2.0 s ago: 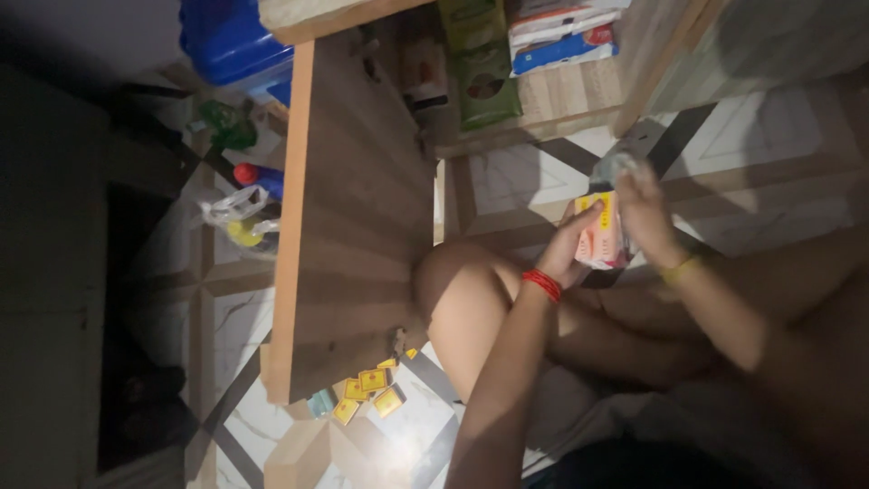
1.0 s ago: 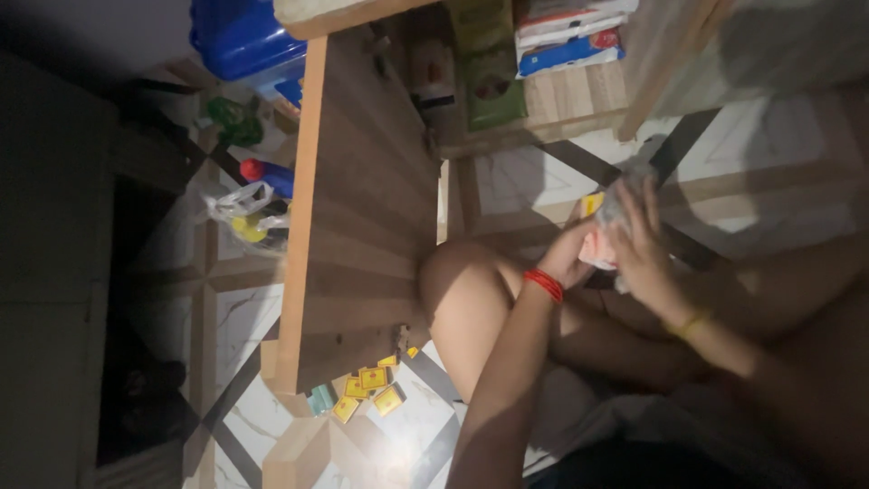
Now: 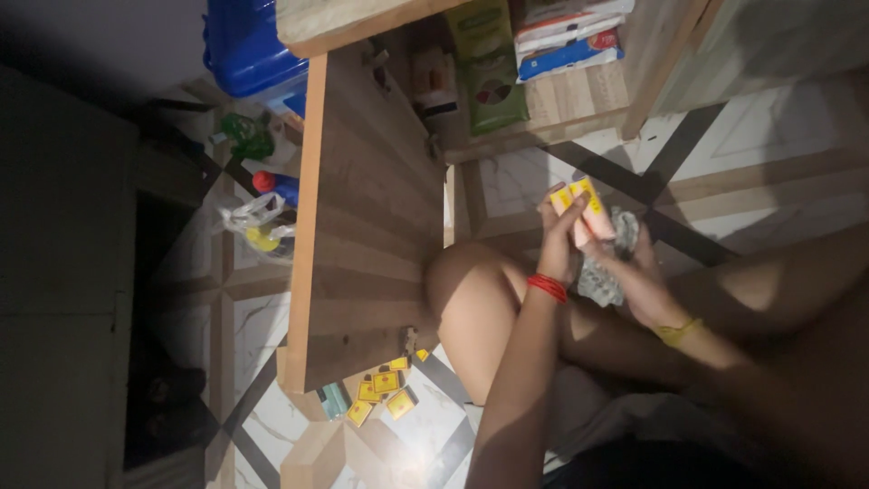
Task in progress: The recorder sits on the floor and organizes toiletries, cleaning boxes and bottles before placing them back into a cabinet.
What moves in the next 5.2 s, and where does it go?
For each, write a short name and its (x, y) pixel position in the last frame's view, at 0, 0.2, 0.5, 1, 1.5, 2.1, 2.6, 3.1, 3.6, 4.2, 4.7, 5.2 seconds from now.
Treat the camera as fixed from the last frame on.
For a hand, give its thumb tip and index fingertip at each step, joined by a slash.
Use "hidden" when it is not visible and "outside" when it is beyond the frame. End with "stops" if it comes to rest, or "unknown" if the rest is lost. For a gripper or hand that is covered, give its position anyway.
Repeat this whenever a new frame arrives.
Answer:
pink and yellow Lux soap bar pack: (581, 212) (596, 209) (601, 202) (558, 205) (575, 209) (593, 229) (605, 231) (590, 210) (588, 216) (602, 230) (611, 240) (562, 227)
grey patterned cloth: (608, 261) (619, 245) (616, 255) (642, 257) (616, 207) (615, 211) (627, 197) (684, 208) (618, 197) (615, 185) (608, 183) (612, 261)
left hand: (575, 201)/(566, 187) (565, 200)/(572, 184) (574, 201)/(565, 178) (556, 197)/(555, 183) (576, 198)/(582, 176) (583, 208)/(591, 185) (600, 209)/(602, 195) (567, 194)/(570, 186) (554, 196)/(565, 179) (578, 194)/(595, 190) (595, 204)/(607, 201) (531, 206)/(540, 208)
right hand: (611, 238)/(612, 217) (582, 246)/(626, 199) (608, 229)/(625, 198) (654, 239)/(640, 242) (592, 254)/(600, 203) (606, 217)/(625, 172) (616, 206)/(639, 168) (701, 217)/(697, 203) (618, 215)/(621, 196) (608, 206)/(608, 169) (614, 205)/(616, 168) (624, 244)/(618, 235)

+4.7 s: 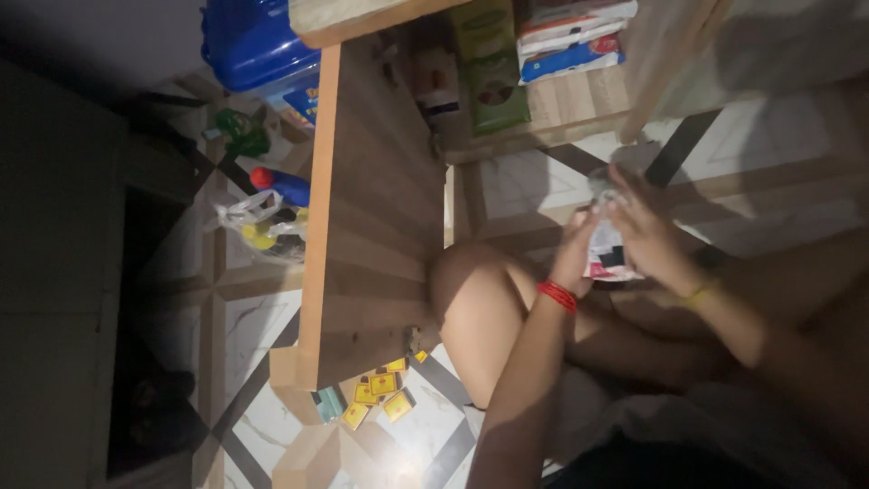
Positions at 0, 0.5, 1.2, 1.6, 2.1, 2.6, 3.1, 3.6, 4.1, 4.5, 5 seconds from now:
pink and yellow Lux soap bar pack: (610, 246) (560, 233) (569, 234) (551, 228) (570, 225) (569, 231) (590, 229) (612, 275) (609, 277) (600, 261) (590, 250)
grey patterned cloth: (608, 189) (611, 267) (621, 257) (656, 234) (649, 211) (592, 206) (634, 236) (647, 214) (627, 207) (620, 225) (619, 230)
left hand: (594, 210)/(605, 207) (530, 212)/(538, 213) (535, 208)/(543, 211) (512, 210)/(526, 206) (535, 203)/(546, 200) (546, 203)/(559, 193) (556, 207)/(569, 200) (615, 236)/(621, 227) (629, 232)/(607, 196) (623, 254)/(584, 229) (613, 254)/(570, 230)
right hand: (614, 211)/(616, 174) (622, 249)/(616, 240) (636, 230)/(622, 228) (721, 200)/(668, 213) (655, 233)/(669, 206) (615, 241)/(597, 214) (648, 229)/(635, 222) (649, 214)/(629, 214) (630, 213)/(620, 209) (646, 235)/(635, 233) (647, 237)/(631, 231)

